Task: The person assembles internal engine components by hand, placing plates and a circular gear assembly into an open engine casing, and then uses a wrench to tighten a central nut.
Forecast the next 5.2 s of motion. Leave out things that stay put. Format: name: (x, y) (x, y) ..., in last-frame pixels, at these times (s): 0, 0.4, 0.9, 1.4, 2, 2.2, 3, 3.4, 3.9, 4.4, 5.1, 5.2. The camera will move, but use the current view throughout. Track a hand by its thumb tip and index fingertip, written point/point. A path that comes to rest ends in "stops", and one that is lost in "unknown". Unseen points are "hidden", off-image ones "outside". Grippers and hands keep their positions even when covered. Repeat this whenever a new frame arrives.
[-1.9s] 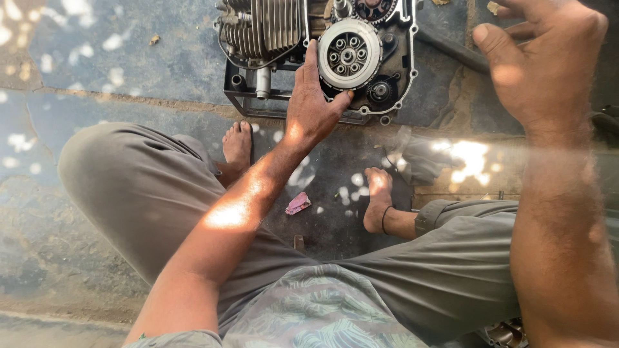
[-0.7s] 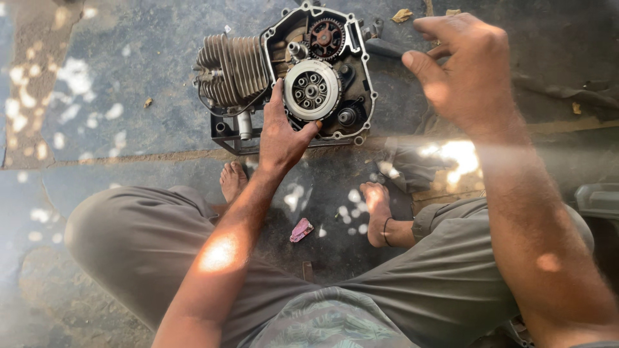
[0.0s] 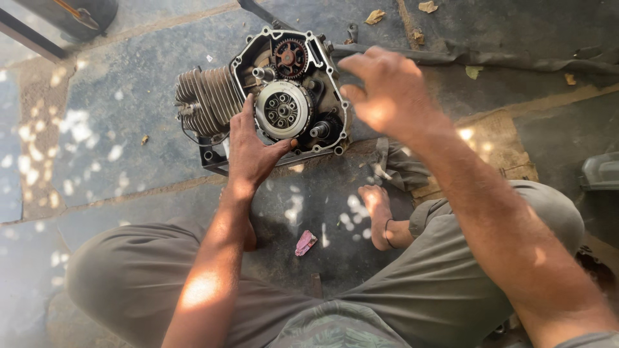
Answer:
left hand: (297, 144)/(248, 97) (301, 152)/(262, 90) (303, 156)/(268, 84) (296, 152)/(272, 84) (283, 126)/(262, 93) (268, 106)/(266, 105) (271, 108)/(267, 109) (298, 122)/(267, 92) (298, 150)/(283, 91) (290, 150)/(284, 87) (291, 149)/(274, 95) (288, 150)/(282, 97)
right hand: (344, 94)/(344, 66) (330, 107)/(326, 82) (316, 104)/(301, 82) (318, 96)/(304, 84) (322, 83)/(317, 64) (319, 116)/(321, 102) (319, 124)/(317, 105) (316, 128)/(317, 96) (313, 116)/(313, 85) (318, 122)/(315, 91) (310, 125)/(306, 95) (307, 125)/(303, 98)

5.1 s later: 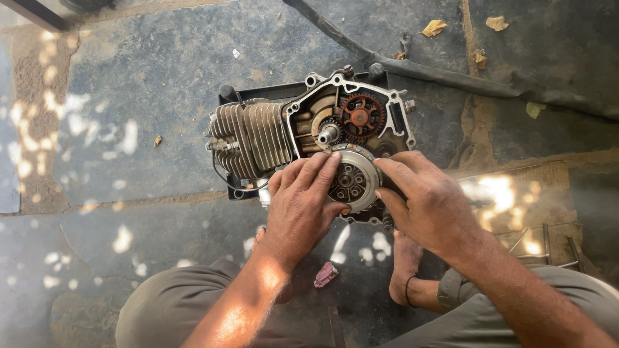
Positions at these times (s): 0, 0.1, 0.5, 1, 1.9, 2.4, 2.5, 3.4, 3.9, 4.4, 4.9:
left hand: (347, 214)/(336, 156) (342, 214)/(345, 158) (333, 211)/(345, 154) (329, 190)/(314, 162) (325, 181)/(316, 162) (323, 179)/(312, 156) (322, 178)/(314, 159) (326, 178)/(324, 168) (327, 176)/(323, 167) (325, 176)/(318, 165) (319, 186)/(310, 169)
right hand: (377, 197)/(378, 162) (374, 197)/(373, 166) (373, 203)/(367, 170) (373, 207)/(364, 163) (372, 204)/(361, 164) (370, 192)/(377, 163) (363, 189)/(370, 162) (354, 175)/(357, 160) (355, 172)/(355, 159) (356, 176)/(356, 159) (415, 157)/(412, 138)

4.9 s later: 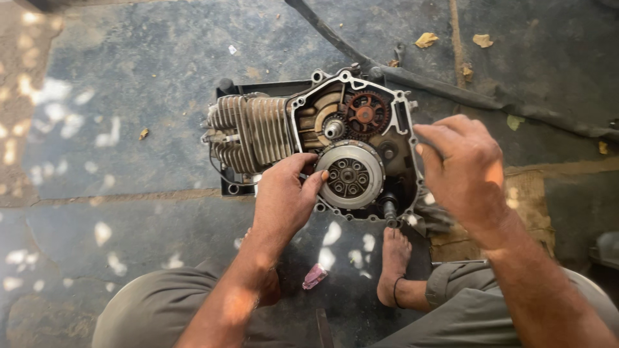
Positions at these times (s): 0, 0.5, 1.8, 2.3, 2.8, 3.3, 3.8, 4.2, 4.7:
round silver clutch assembly: (348, 175) (346, 177) (346, 173) (347, 179) (345, 178) (334, 178) (343, 176) stops
left hand: (324, 173)/(314, 156) (323, 175)/(315, 158) (326, 165)/(318, 155) (328, 171)/(320, 159) (338, 176)/(327, 146) (328, 183)/(325, 171) (343, 181)/(337, 176) (338, 187)/(324, 187) (336, 186)/(326, 189)
right hand: (419, 147)/(418, 128) (391, 160)/(383, 150) (384, 167)/(380, 143) (387, 170)/(380, 151) (367, 185)/(368, 169) (359, 186)/(362, 171) (366, 187)/(367, 165) (368, 187)/(373, 179) (355, 195)/(359, 188)

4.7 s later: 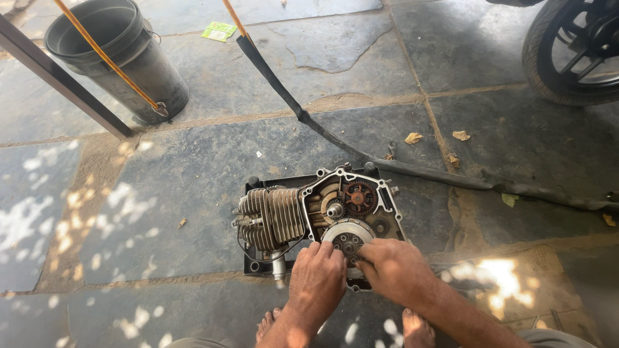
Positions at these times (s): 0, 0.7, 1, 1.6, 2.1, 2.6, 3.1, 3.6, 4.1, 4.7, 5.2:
left hand: (344, 260)/(337, 263) (317, 230)/(308, 227) (338, 215)/(319, 201) (335, 210)/(325, 200) (339, 207)/(326, 200) (337, 212)/(317, 223) (328, 244)/(319, 231) stops
right hand: (361, 267)/(364, 261) (383, 231)/(385, 223) (380, 234)/(383, 224) (383, 235)/(387, 225) (382, 239)/(386, 225) (384, 239)/(388, 224) (358, 246)/(363, 226) (357, 244)/(364, 241) (360, 246)/(370, 248) (360, 244)/(367, 242) (357, 239)/(364, 225)

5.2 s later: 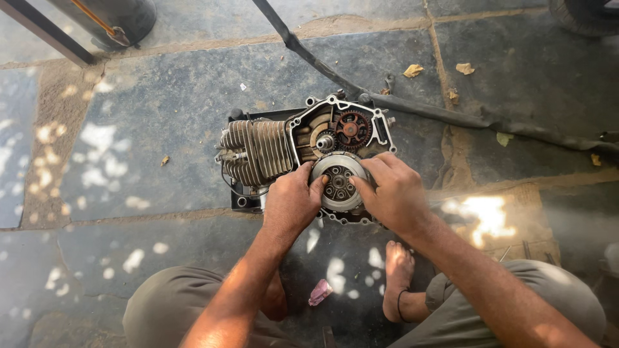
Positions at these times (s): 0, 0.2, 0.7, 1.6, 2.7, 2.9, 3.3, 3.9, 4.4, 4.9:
left hand: (323, 179)/(312, 168) (330, 179)/(312, 157) (333, 169)/(314, 149) (303, 163)/(291, 137) (294, 149)/(296, 121) (283, 170)/(292, 144) (307, 169)/(288, 149) (309, 168)/(288, 155) (306, 175)/(284, 164) (316, 177)/(298, 163)
right hand: (353, 178)/(361, 163) (353, 170)/(358, 157) (349, 138)/(344, 132) (358, 152)/(351, 121) (343, 162)/(343, 128) (336, 162)/(339, 128) (335, 143)/(326, 120) (334, 141)/(312, 130) (331, 143)/(308, 135) (356, 136)/(340, 114)

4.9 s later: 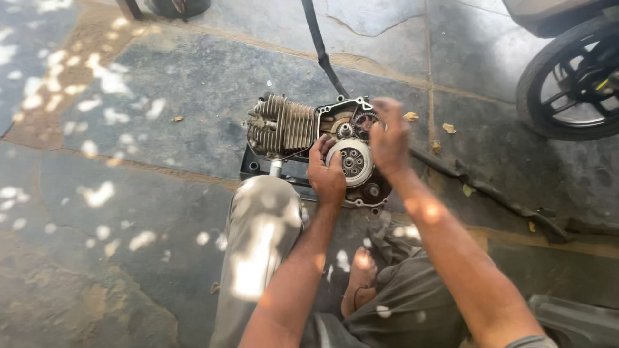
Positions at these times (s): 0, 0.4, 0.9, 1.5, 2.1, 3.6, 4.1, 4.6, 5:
round silver clutch assembly: (350, 162) (350, 162) (350, 162) (350, 142) (350, 140) (342, 144) stops
left hand: (334, 150)/(323, 134) (323, 123)/(334, 118) (349, 130)/(339, 113) (346, 131)/(333, 124) (344, 131)/(328, 121) (329, 152)/(324, 118) (333, 154)/(330, 121) (341, 150)/(341, 138) (341, 148)/(341, 138)
right hand: (381, 122)/(377, 100) (372, 129)/(370, 118) (368, 113)/(376, 95) (372, 115)/(359, 92) (367, 110)/(363, 86) (462, 144)/(481, 138) (426, 171)/(444, 161) (402, 174)/(416, 159) (400, 175)/(414, 159)

